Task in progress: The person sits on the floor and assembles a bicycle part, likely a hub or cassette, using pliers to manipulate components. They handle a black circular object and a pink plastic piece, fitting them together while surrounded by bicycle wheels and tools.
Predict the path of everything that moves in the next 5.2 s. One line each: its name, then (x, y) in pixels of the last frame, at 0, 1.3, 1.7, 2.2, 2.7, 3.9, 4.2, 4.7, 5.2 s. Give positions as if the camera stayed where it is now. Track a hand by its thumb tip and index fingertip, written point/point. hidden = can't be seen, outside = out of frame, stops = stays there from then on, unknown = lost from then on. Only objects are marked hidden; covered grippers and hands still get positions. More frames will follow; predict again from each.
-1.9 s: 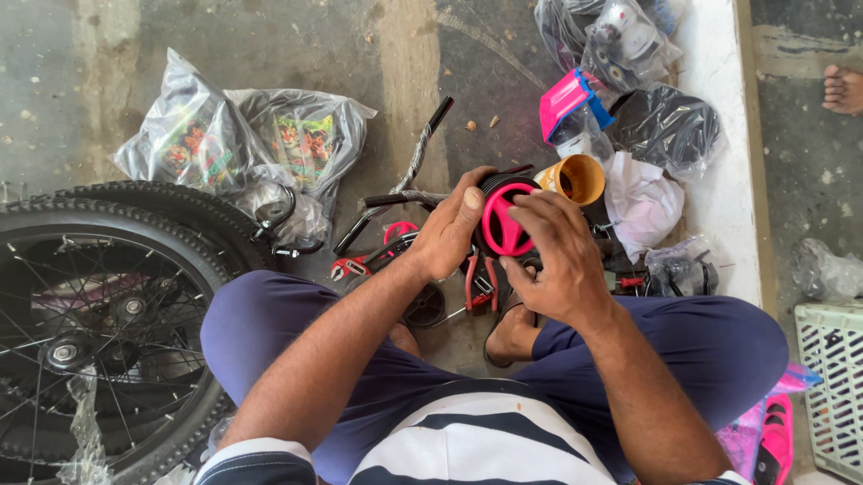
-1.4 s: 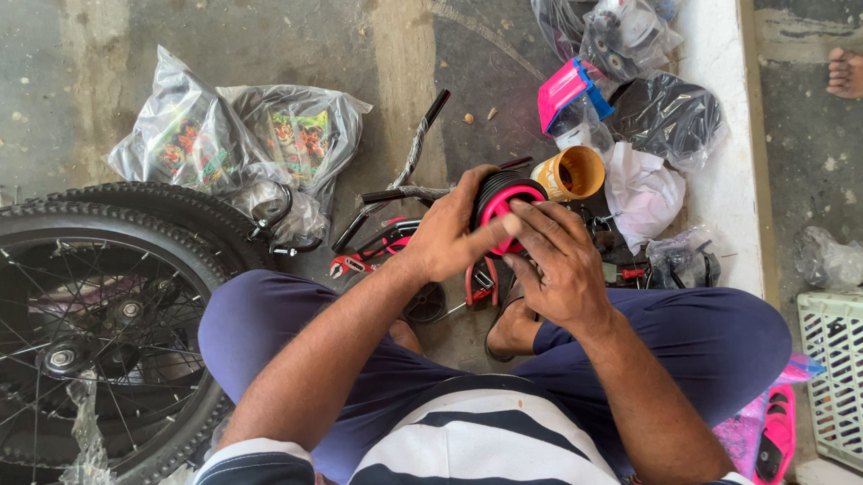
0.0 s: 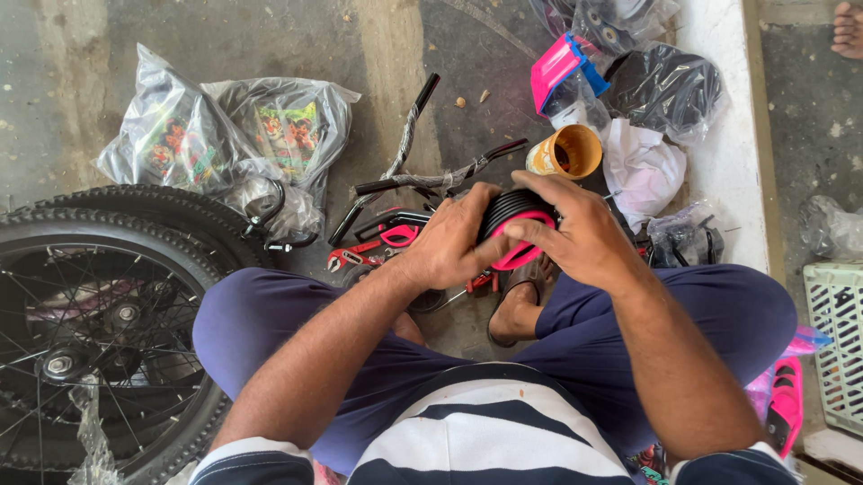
black training wheel with attached bracket: (516, 222) (527, 198) (527, 215) (514, 212) (519, 208) (495, 196) (504, 193) (511, 192) (512, 209)
pink plastic hub cap: (520, 240) (502, 220) (499, 237) (498, 232) (503, 220) (479, 213) (474, 206) (476, 207) (483, 224)
left hand: (512, 241)/(501, 192) (512, 228)/(485, 190) (525, 255)/(488, 191) (522, 236)/(483, 190) (491, 173)/(490, 182) (456, 168)/(458, 187) (450, 167)/(454, 184) (446, 165)/(453, 179) (472, 185)/(468, 192)
right hand: (512, 227)/(520, 177) (524, 219)/(530, 174) (498, 226)/(500, 184) (495, 216)/(504, 179) (502, 204)/(525, 166) (470, 214)/(497, 200) (467, 209)/(498, 198) (473, 203)/(500, 192) (477, 215)/(523, 179)

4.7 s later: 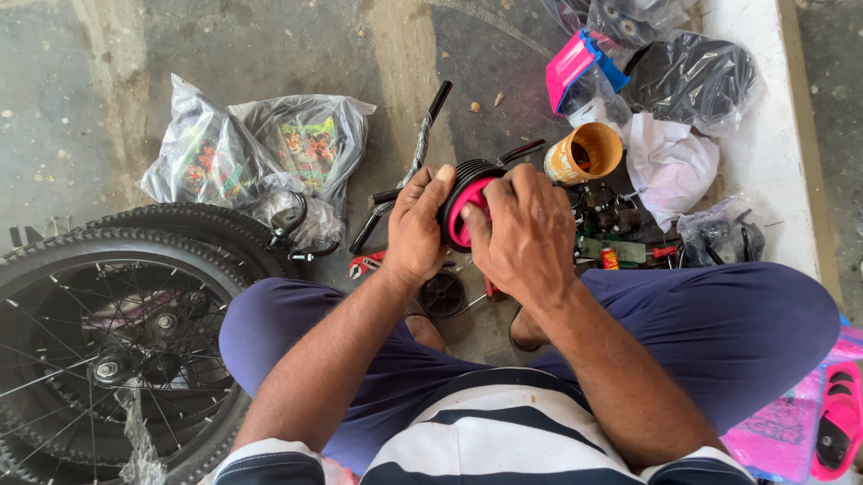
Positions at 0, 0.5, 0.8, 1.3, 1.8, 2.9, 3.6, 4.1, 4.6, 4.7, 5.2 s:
black training wheel with attached bracket: (476, 199) (480, 213) (483, 215) (476, 191) (482, 210) (465, 163) (343, 253) (319, 226) stops
pink plastic hub cap: (472, 212) (479, 228) (484, 236) (478, 203) (480, 226) (462, 164) (333, 257) hidden hidden hidden hidden
black metal bracket with axle bolt: hidden hidden hidden hidden hidden (454, 239) (454, 239) (447, 228) (490, 175) (469, 154) (411, 116)
left hand: (442, 171)/(450, 184) (467, 191)/(466, 197) (505, 235)/(474, 207) (471, 190)/(457, 178) (506, 220)/(471, 176) (451, 162)/(415, 126) (360, 127)/(395, 154) (373, 124)/(406, 153) (424, 142)/(432, 156) (443, 156)/(417, 139) (430, 141)/(433, 159)
right hand: (467, 208)/(493, 196) (470, 220)/(515, 182) (486, 214)/(488, 179) (504, 201)/(501, 169) (482, 204)/(492, 173) (487, 223)/(479, 214) (382, 280)/(385, 266) (459, 255)/(466, 235) (487, 194)/(497, 184) (473, 171)/(480, 158) (490, 232)/(503, 234)

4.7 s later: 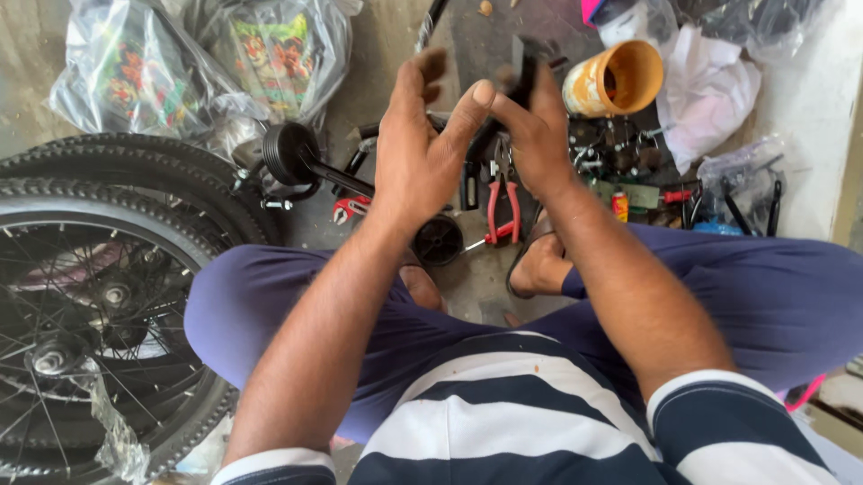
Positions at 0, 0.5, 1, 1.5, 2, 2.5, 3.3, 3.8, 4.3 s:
black metal bracket with axle bolt: (512, 92) (458, 55) (486, 45) (497, 58) (485, 69) (469, 83) (469, 114) (488, 147) (476, 135)
red-handled pliers: (503, 195) (503, 195) (466, 195) stops
left hand: (478, 96)/(436, 60) (458, 68)/(454, 89) (484, 82)/(472, 93) (490, 110)/(463, 111) (486, 117)/(458, 118) (484, 118)/(452, 116) (487, 133)/(463, 123) (510, 153)/(489, 125) (505, 138)/(485, 108)
right hand: (498, 100)/(507, 79) (498, 163)/(512, 164) (474, 200)/(480, 192) (506, 185)/(508, 177) (505, 181)/(503, 164) (500, 175)/(504, 169) (536, 102)/(547, 97) (527, 138)/(540, 110) (513, 150)/(541, 88)

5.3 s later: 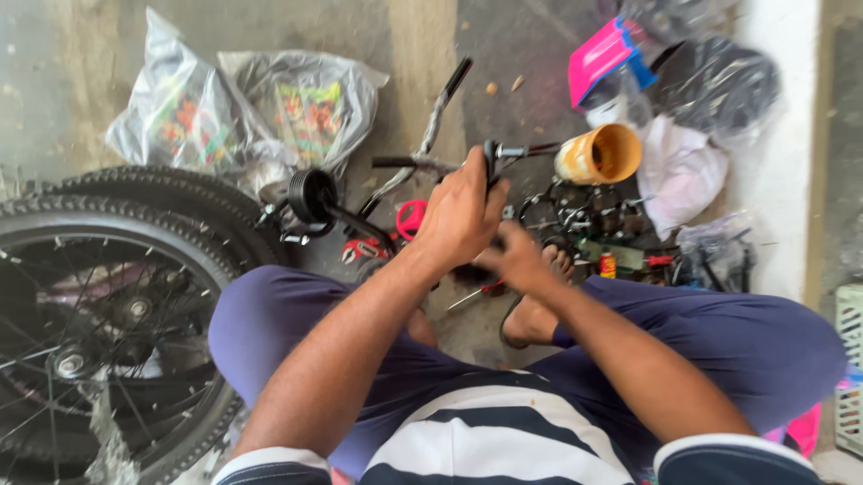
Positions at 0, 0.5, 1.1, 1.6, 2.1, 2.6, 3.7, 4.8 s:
black plastic training wheel: (475, 267) (557, 177) (535, 189) (545, 193) (531, 163) (502, 175) (499, 193) (508, 206)
black metal bracket with axle bolt: (488, 164) (506, 175) (467, 234) (433, 284) (406, 257) (379, 229) (368, 216) (363, 214)
left hand: (502, 185)/(483, 171) (491, 195)/(492, 179) (495, 218)/(506, 180) (508, 239)/(529, 214) (518, 164)/(494, 148) (478, 169)/(473, 140) (486, 178)/(486, 150) (496, 187)/(502, 165)
right hand: (475, 255)/(486, 229) (552, 213)/(581, 189) (528, 253)/(548, 211) (624, 200)/(606, 173) (595, 173)/(566, 165) (493, 261)/(491, 249) (548, 170)/(547, 170) (535, 198)/(538, 187)

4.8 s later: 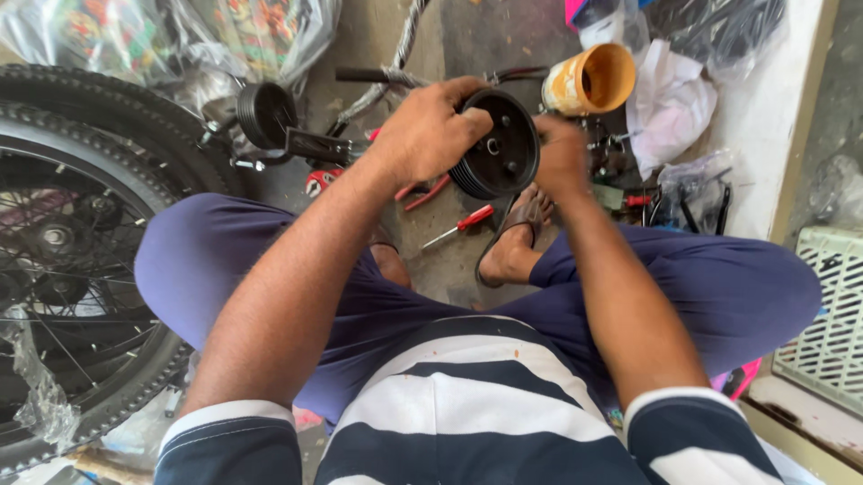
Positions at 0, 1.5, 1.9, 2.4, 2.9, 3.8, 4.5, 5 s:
black plastic training wheel: (494, 144) (484, 164) (484, 165) (495, 157) (504, 160) (505, 106) (503, 89) (509, 95)
black metal bracket with axle bolt: (324, 148) (326, 143) (318, 142) (325, 145) (337, 149) (351, 146) (361, 122) (346, 112)
red-handled pliers: (425, 191) (425, 191) (425, 191) (425, 191) (425, 191) (425, 191) (453, 192) (552, 127)
left hand: (482, 120)/(488, 95) (482, 122)/(486, 115) (484, 125)/(486, 121) (486, 123)/(490, 107) (494, 171)/(507, 116) (500, 126)/(491, 39) (496, 107)/(487, 23) (501, 115)/(501, 20)
right hand: (519, 139)/(523, 127) (499, 158)/(500, 147) (494, 165)/(484, 155) (487, 219)/(523, 129) (485, 229)/(527, 145) (513, 116)/(520, 113) (461, 187)/(457, 172) (517, 132)/(506, 144)

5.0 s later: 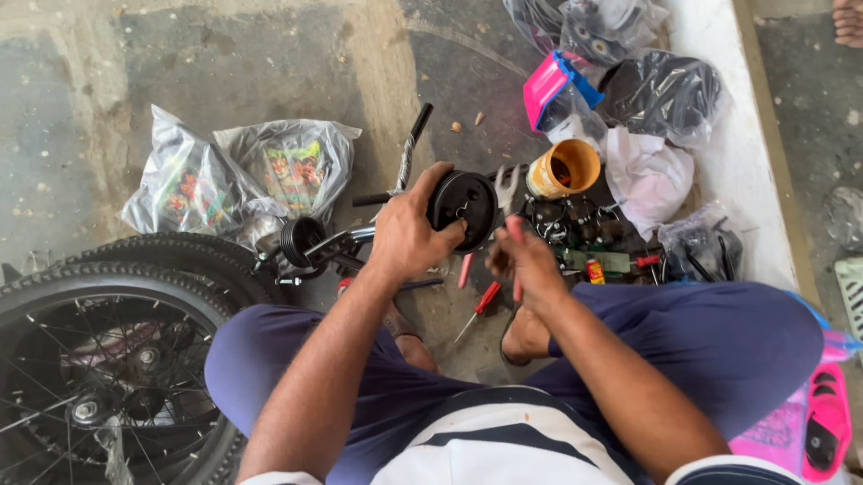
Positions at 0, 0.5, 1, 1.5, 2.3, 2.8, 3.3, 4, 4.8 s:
black plastic training wheel: (462, 210) (470, 227) (472, 226) (462, 222) (473, 224) (481, 227) (465, 226) stops
black metal bracket with axle bolt: (341, 242) (346, 247) (353, 255) (338, 242) (346, 228) (347, 225) (346, 243) stops
red-handled pliers: (508, 226) (512, 239) (511, 241) (536, 258) (520, 272) (509, 314) (526, 266) (518, 284) (523, 271)
left hand: (459, 225)/(445, 163) (461, 238)/(447, 180) (465, 243)/(451, 189) (460, 234)/(442, 182) (460, 249)/(466, 190) (471, 251)/(469, 192) (461, 239)/(449, 186) (466, 244)/(456, 191) (463, 252)/(460, 193)
right hand: (501, 232)/(496, 243) (491, 246)/(489, 233) (485, 253)/(486, 239) (535, 294)/(528, 257) (526, 300)/(528, 275) (528, 318)/(512, 337) (536, 311)/(537, 273) (524, 323)/(528, 295) (533, 309)/(541, 297)

